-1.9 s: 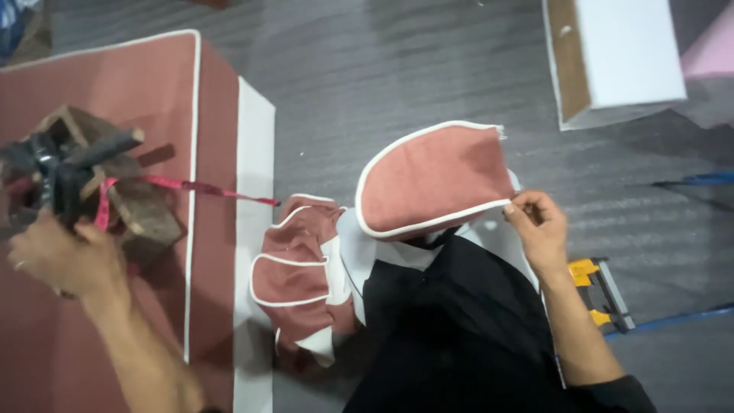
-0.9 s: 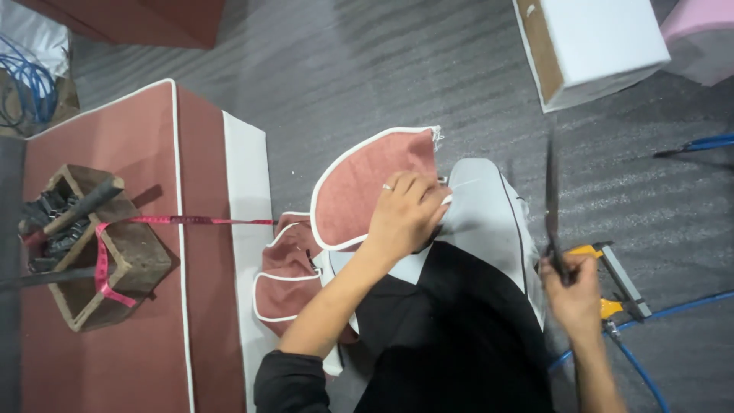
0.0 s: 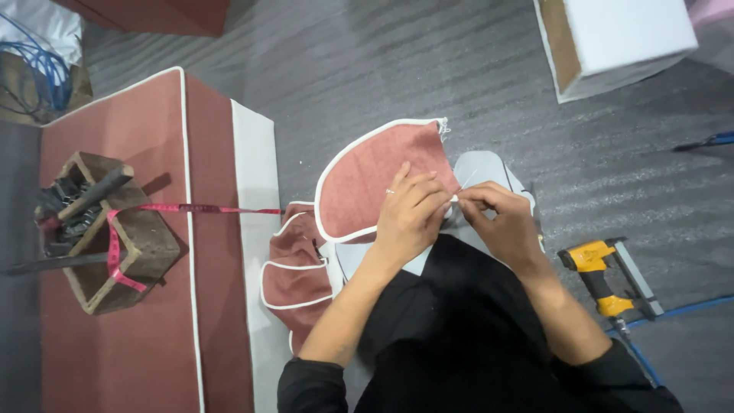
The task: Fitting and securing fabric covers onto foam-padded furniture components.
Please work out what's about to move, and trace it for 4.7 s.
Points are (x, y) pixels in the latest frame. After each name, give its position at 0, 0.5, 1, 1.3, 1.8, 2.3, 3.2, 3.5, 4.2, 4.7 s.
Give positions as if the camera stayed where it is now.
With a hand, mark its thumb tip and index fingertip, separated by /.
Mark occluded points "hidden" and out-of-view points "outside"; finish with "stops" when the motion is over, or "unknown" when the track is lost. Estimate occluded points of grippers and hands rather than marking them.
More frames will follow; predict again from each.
padded armrest with pink cover and white piping: (381, 181) (384, 182) (378, 183) (376, 182) (375, 182) (381, 182) (380, 177) (379, 172) (368, 170) (359, 170)
large black scissors: (536, 212) (536, 212) (536, 212) (536, 212) (536, 212) (536, 212) (536, 212) (536, 212) (556, 255) (386, 334)
left hand: (448, 203)/(448, 196) (456, 198)/(459, 191) (447, 209)/(449, 198) (436, 207)/(440, 198) (436, 218)/(449, 203) (428, 223)/(446, 201) (424, 213)/(426, 206) (416, 200)/(418, 193) (409, 176)/(411, 167) (403, 174)/(400, 169)
right hand: (461, 202)/(460, 193) (470, 194)/(475, 196) (461, 206)/(459, 199) (455, 198)/(468, 203) (466, 213)/(468, 216) (443, 221)/(455, 221) (456, 211)/(462, 219) (567, 245)/(572, 247) (566, 266)/(561, 268) (443, 268)/(471, 240)

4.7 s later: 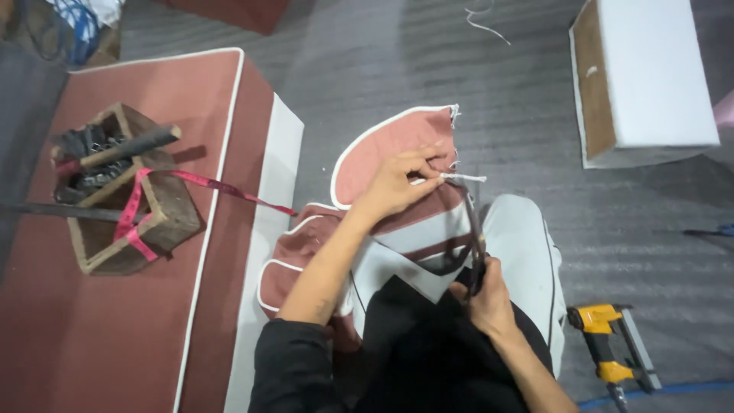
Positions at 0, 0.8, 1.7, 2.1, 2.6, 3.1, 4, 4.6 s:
padded armrest with pink cover and white piping: (399, 172) (402, 179) (417, 185) (414, 194) (412, 185) (431, 190) (439, 194) (445, 191)
large black scissors: (476, 250) (461, 211) (532, 365) (550, 350) hidden hidden hidden hidden
short white piping cord offcut: (466, 178) (478, 195) (537, 176) stops
left hand: (437, 183)/(436, 179) (445, 194)/(445, 189) (490, 205)/(486, 201) (475, 206)/(476, 167) (433, 136)/(407, 97) (358, 160)/(350, 160) (391, 244)/(396, 237) (383, 254)/(385, 250)
right hand: (450, 284)/(480, 264) (434, 256)/(469, 239) (522, 383)/(534, 384) (555, 344)/(569, 347) (439, 214)/(462, 186) (474, 159)/(478, 140) (496, 152)/(498, 141) (398, 260)/(396, 249)

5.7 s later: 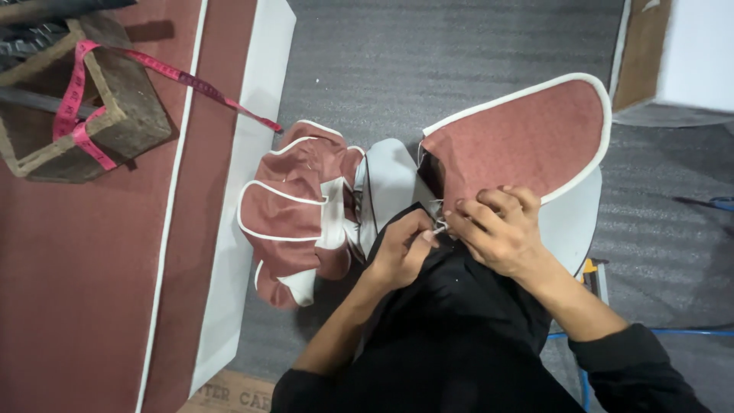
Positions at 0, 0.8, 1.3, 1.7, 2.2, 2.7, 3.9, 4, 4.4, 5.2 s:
padded armrest with pink cover and white piping: (514, 149) (514, 149) (514, 147) (515, 147) (516, 144) (526, 151) (550, 146) (547, 153) (534, 163) (559, 159)
short white piping cord offcut: (438, 231) (450, 247) (449, 240) (458, 246) (459, 239) (480, 239) hidden hidden hidden hidden
left hand: (432, 234)/(431, 237) (440, 255)/(431, 273) (443, 248)/(438, 248) (449, 258)/(452, 278) (452, 253)/(452, 262) (452, 251)/(457, 268) (494, 227)/(491, 233) (503, 223)/(504, 222) (508, 218)/(495, 218) (538, 236)/(519, 234)
right hand: (453, 225)/(450, 213) (464, 224)/(461, 223) (460, 234)/(453, 218) (469, 223)/(464, 220) (466, 233)/(465, 213) (472, 229)/(472, 212) (513, 321)/(510, 322) (501, 324)/(497, 323) (515, 348)/(509, 342) (544, 303)/(594, 276)

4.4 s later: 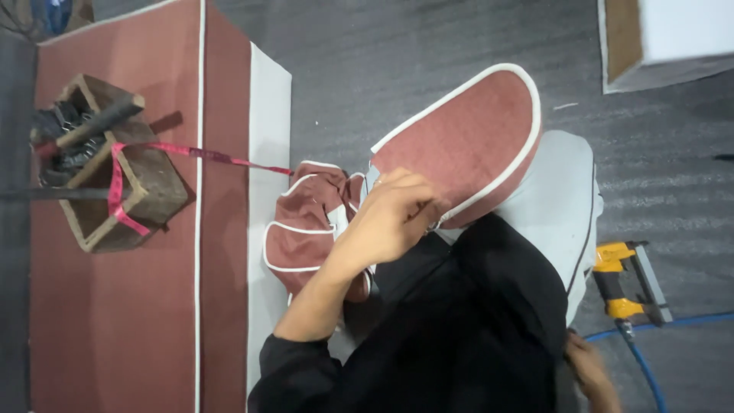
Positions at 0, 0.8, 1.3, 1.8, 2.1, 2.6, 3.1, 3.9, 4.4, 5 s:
padded armrest with pink cover and white piping: (461, 149) (479, 141) (483, 131) (474, 134) (460, 136) (478, 142) (463, 86) (488, 122) (466, 137) (465, 119)
large black scissors: hidden (515, 238) (511, 228) (645, 297) hidden hidden hidden hidden hidden hidden
left hand: (446, 207)/(436, 209) (476, 220)/(460, 221) (476, 196)/(484, 197) (466, 223)/(441, 194) (416, 208)/(411, 200) (446, 201)/(441, 187) (389, 43)/(387, 62) (456, 98)/(456, 120) (431, 133)/(436, 149) (427, 112)/(440, 131)
right hand: (562, 339)/(555, 333) (523, 287)/(569, 251) (522, 272)/(563, 251) (615, 310)/(614, 323) (575, 338)/(582, 340) (569, 119)/(576, 83) (521, 69)/(521, 64) (535, 84)/(543, 80) (450, 97)/(447, 89) (433, 90)/(430, 83)

